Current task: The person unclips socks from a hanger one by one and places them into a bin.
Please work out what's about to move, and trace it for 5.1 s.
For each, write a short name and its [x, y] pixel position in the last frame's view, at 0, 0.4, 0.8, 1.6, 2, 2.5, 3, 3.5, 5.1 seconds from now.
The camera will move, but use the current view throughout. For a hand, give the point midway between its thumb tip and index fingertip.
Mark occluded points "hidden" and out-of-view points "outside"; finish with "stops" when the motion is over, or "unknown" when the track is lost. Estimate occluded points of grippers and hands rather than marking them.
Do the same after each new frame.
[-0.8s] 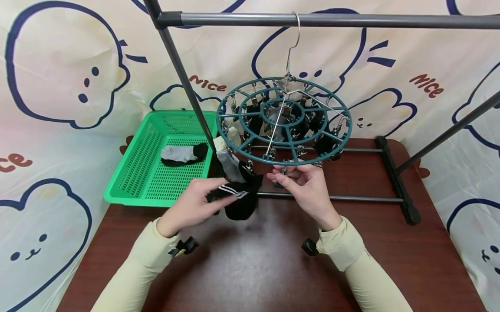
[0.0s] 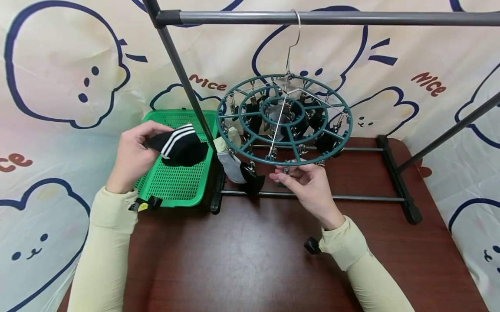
black sock with white stripes: [182, 146] [169, 133] [167, 131] [165, 127] [170, 121] [183, 124] [189, 140] [187, 144] [178, 146]
left hand: [164, 136] [148, 121] [150, 121] [159, 121] [164, 118] [173, 128] [179, 141] [179, 148] [184, 156]

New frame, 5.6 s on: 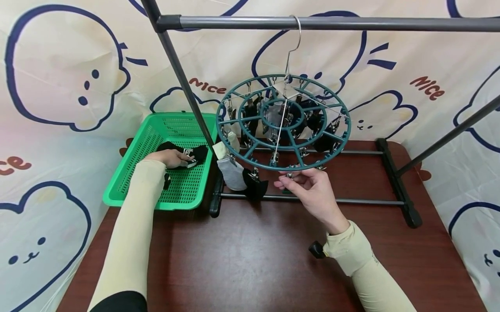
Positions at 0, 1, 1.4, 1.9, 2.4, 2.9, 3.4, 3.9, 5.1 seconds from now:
black sock with white stripes: [177, 148] [185, 155] [179, 153] stops
plain black sock: [255, 187] [255, 187] [255, 187] [255, 187] [277, 192] [284, 203] [277, 219] stops
left hand: [185, 160] [186, 151] [182, 142] [243, 183] [266, 194] [281, 203] [281, 208] [280, 208] [273, 203]
right hand: [277, 177] [278, 176] [283, 175] [295, 172] [308, 164] [312, 159] [309, 163] [290, 182] [267, 178]

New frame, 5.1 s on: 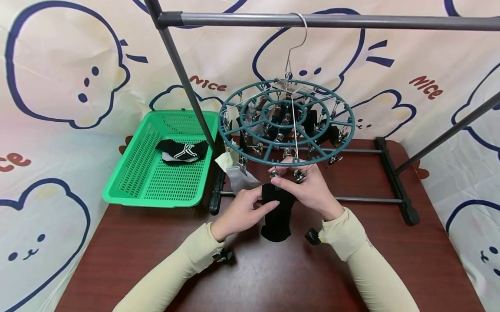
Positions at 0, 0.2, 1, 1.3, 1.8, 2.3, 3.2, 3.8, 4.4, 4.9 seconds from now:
plain black sock: [277, 212] [278, 213] [280, 214] [279, 216] [274, 219] [260, 207] [202, 161] [173, 144] [160, 137] [141, 120]
left hand: [273, 201] [273, 201] [274, 202] [273, 206] [270, 209] [253, 200] [182, 154] [150, 126] [140, 118] [119, 101]
right hand: [267, 176] [269, 177] [272, 176] [275, 176] [280, 173] [282, 171] [290, 168] stops

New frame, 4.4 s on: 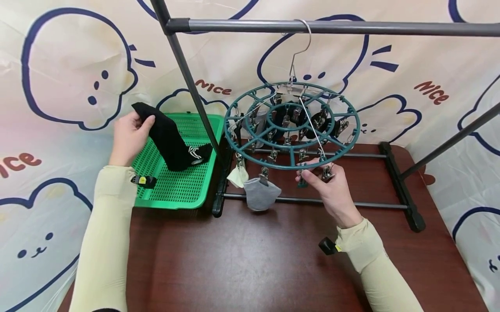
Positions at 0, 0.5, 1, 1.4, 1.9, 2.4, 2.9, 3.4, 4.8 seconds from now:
plain black sock: [166, 139] [148, 123] [170, 130] [184, 144] [192, 150] [193, 158] [192, 162] stops
left hand: [147, 120] [127, 104] [160, 123] [185, 133] [192, 146] [192, 157] [189, 166] [189, 162] [196, 163]
right hand: [297, 169] [294, 168] [296, 169] [299, 170] [299, 170] [300, 170] [301, 170] [301, 171] [312, 167]

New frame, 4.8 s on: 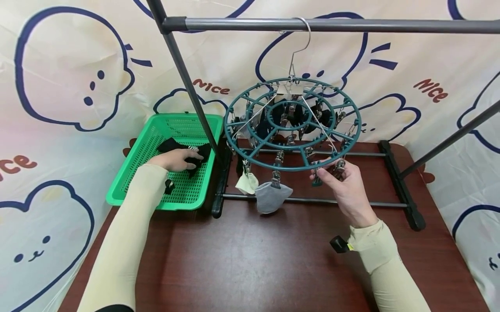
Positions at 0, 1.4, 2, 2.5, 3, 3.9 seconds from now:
light gray sock: [272, 198] [272, 198] [282, 209] stops
left hand: [194, 163] [263, 194] [275, 202] [274, 202] [273, 202] [277, 200]
right hand: [312, 167] [326, 167] [323, 165] [324, 169] [344, 161] [277, 181]

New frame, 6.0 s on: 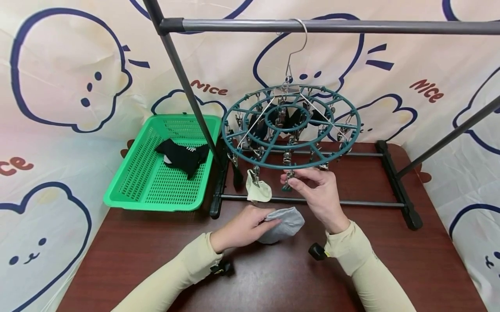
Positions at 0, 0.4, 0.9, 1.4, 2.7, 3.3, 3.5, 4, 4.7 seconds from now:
light gray sock: [283, 224] [277, 229] [247, 202] [207, 167] [160, 130] [159, 125] [158, 124] [168, 129] [186, 135]
left hand: [275, 222] [265, 228] [237, 197] [196, 161] [150, 121] [147, 118] [147, 118] [159, 127] [176, 136]

